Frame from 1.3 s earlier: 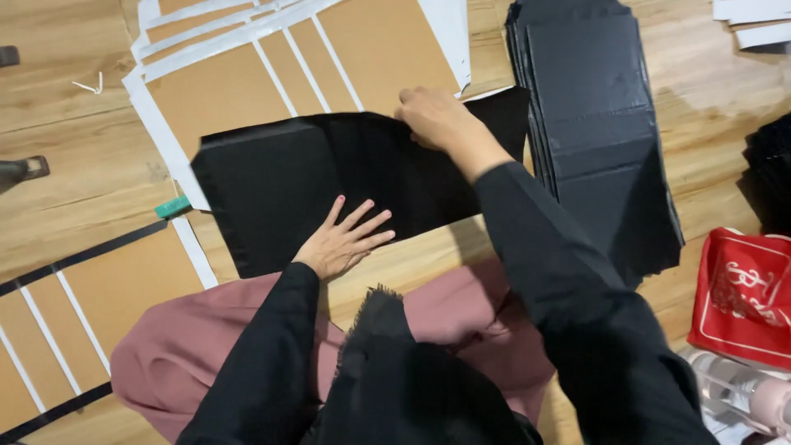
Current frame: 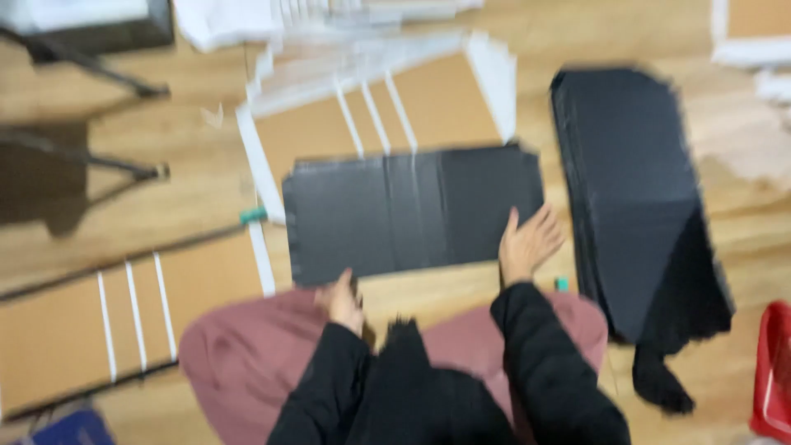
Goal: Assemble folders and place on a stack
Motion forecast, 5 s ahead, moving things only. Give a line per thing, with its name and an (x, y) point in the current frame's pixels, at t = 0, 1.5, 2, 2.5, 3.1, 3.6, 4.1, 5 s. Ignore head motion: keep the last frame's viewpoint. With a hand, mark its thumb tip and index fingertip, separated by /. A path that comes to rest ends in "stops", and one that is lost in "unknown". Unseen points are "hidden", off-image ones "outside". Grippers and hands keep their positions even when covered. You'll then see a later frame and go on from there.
black and brown folder cover: (414, 213) (399, 220) (685, 146) (647, 212) stops
black and brown folder cover: (374, 117) (374, 117) (374, 117) (374, 117) (368, 161) (367, 181) (398, 228) (385, 217)
left hand: (351, 262)/(330, 279) (304, 269)/(307, 273) (531, 84)/(512, 85) (567, 135)/(556, 129) (400, 235)/(391, 199) (364, 254)/(368, 217) (373, 262)/(384, 251) (399, 286)/(421, 255)
right hand: (513, 212)/(548, 206) (506, 267)/(509, 277) (668, 326)/(670, 329) (635, 328)/(632, 337) (479, 249)/(505, 216) (425, 228)/(422, 222) (471, 248)/(462, 235) (488, 169)/(479, 165)

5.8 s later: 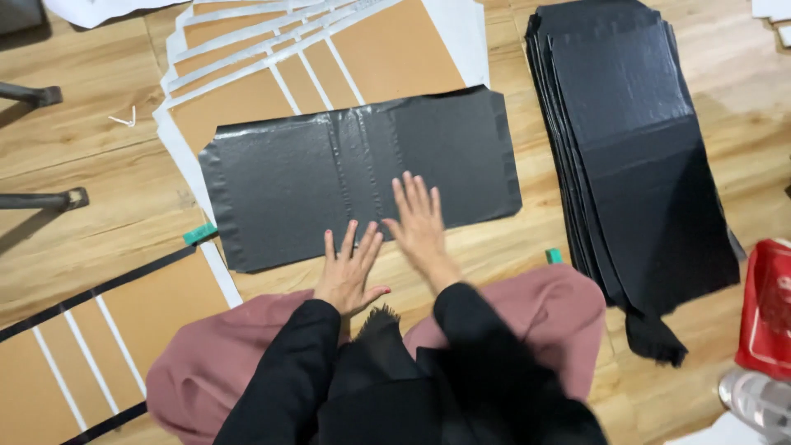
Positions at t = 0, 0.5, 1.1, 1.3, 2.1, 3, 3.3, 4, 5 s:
black and brown folder cover: (362, 177) (354, 169) (351, 179) (346, 185) (633, 102) (612, 162) (636, 139) stops
black and brown folder cover: (315, 77) (315, 77) (315, 77) (315, 77) (315, 77) (325, 95) (308, 112) (332, 110) (352, 195)
left hand: (391, 291)/(382, 235) (307, 255)/(300, 258) (306, 263)/(306, 271) (302, 269)/(301, 274) (492, 21)/(480, 22) (492, 71)/(470, 20) (342, 188)/(329, 144) (333, 174)/(339, 153) (386, 275)/(408, 242)
right hand: (383, 219)/(395, 181) (471, 191)/(499, 162) (449, 226)/(437, 236) (475, 216)/(478, 223) (678, 278)/(698, 279) (630, 274)/(665, 285) (627, 216)/(653, 203) (385, 154)/(383, 141) (481, 120)/(465, 126)

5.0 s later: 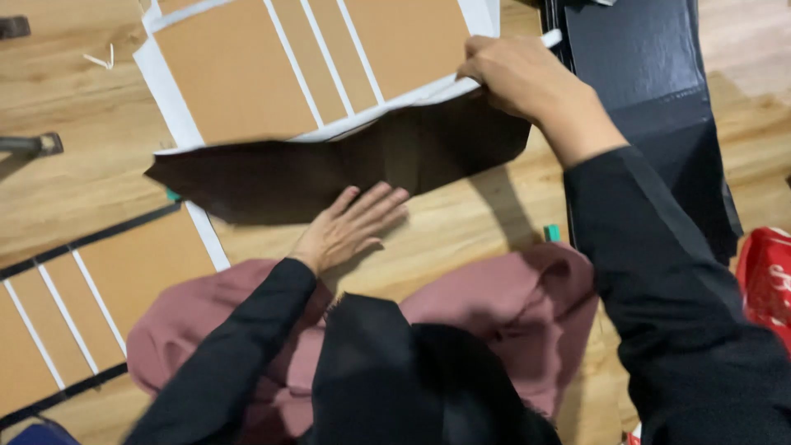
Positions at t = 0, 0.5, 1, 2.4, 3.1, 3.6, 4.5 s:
black and brown folder cover: (352, 158) (356, 137) (361, 130) (354, 149) (347, 155) (354, 156) (342, 167)
left hand: (382, 243)/(408, 210) (374, 247)/(389, 204) (327, 227)/(308, 239) (292, 240)/(298, 249) (294, 244)/(295, 247) (322, 240)/(339, 246) (356, 231)/(359, 239)
right hand: (495, 83)/(477, 90) (411, 93)/(396, 30) (399, 190)/(424, 149) (394, 216)/(391, 226) (379, 208)/(377, 221) (381, 216)/(386, 220) (417, 220)/(422, 241)

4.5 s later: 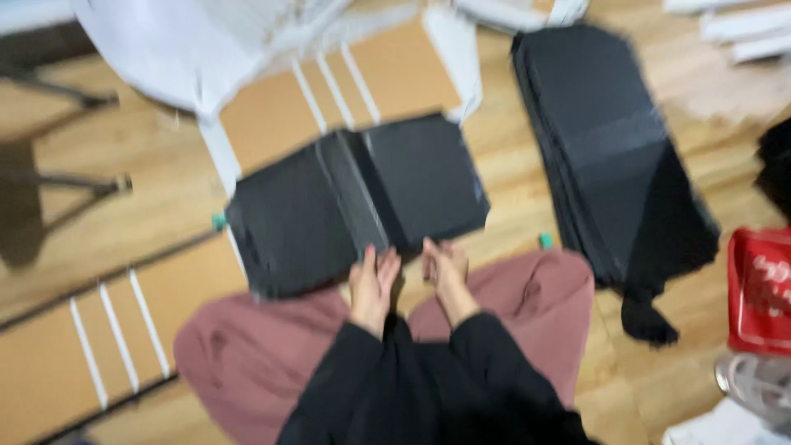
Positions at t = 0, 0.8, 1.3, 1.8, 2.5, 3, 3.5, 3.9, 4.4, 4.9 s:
black and brown folder cover: (358, 200) (363, 201) (363, 201) (367, 202) (367, 200) (371, 200) (374, 196) (384, 192) (423, 201) (372, 196)
left hand: (373, 246)/(375, 255) (373, 246)/(374, 255) (373, 250)/(372, 254) (372, 242)/(379, 239) (378, 244)/(383, 244) (389, 247)/(379, 264) (402, 246)/(407, 259) (407, 284)/(360, 257) (343, 222)/(357, 217) (344, 199)/(339, 167)
right hand: (425, 237)/(430, 256) (458, 237)/(456, 251) (430, 240)/(428, 257) (454, 224)/(456, 234) (434, 231)/(430, 240) (433, 228)/(440, 243) (435, 241)/(434, 246) (442, 219)/(443, 233) (491, 193)/(513, 174) (463, 205)/(499, 160)

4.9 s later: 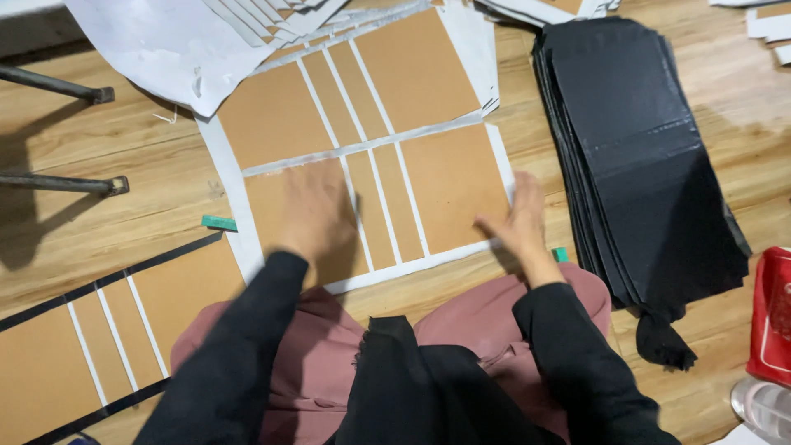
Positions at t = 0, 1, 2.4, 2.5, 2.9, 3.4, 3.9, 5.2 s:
black and brown folder cover: (377, 208) (421, 257) (378, 185) (379, 183) (385, 178) (379, 180) (381, 182) (454, 103)
left hand: (348, 211)/(342, 176) (372, 304)/(373, 295) (407, 229)/(402, 197) (412, 234)/(406, 200) (412, 235)/(398, 199) (397, 253)/(395, 216) (372, 255)/(377, 226) (320, 112)/(369, 101)
right hand: (474, 219)/(515, 172) (478, 269)/(464, 266) (425, 126)/(407, 115) (430, 145)/(397, 98) (417, 190)/(436, 157) (485, 164)/(509, 137) (423, 258)/(410, 218) (634, 180)/(583, 145)

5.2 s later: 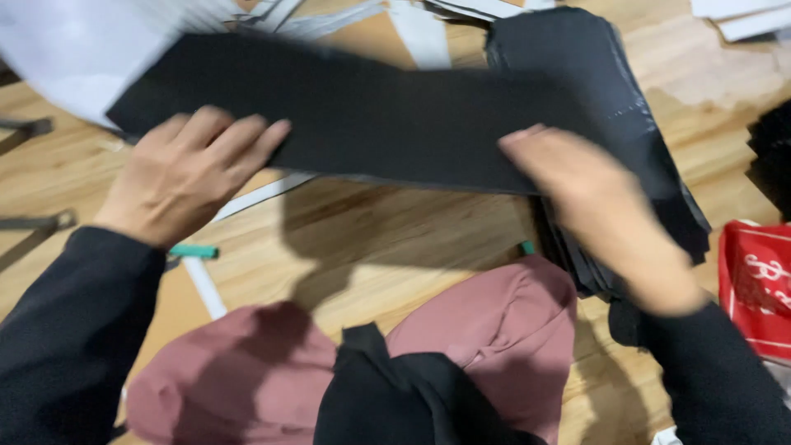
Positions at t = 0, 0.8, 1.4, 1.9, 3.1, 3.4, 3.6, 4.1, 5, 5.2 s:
black and brown folder cover: (371, 117) (592, 147) (599, 141) (588, 152) (596, 143) (599, 137) (603, 135) (592, 142) (601, 139) (610, 136)
left hand: (230, 141)/(282, 123) (533, 87)/(579, 106) (505, 83)/(536, 50) (518, 60)/(506, 64) (516, 64)/(500, 63) (505, 61)/(509, 56) (540, 36)/(523, 42) (505, 58)/(503, 45) (501, 59)/(503, 45) (527, 52)/(511, 16)
right hand: (565, 177)/(510, 146) (613, 230)/(605, 204) (586, 254)/(603, 198) (637, 131)/(660, 124) (644, 120)/(665, 112) (643, 122)/(664, 113) (644, 121)/(665, 113) (646, 118)/(678, 103) (532, 199)/(532, 152) (534, 205)/(532, 158)

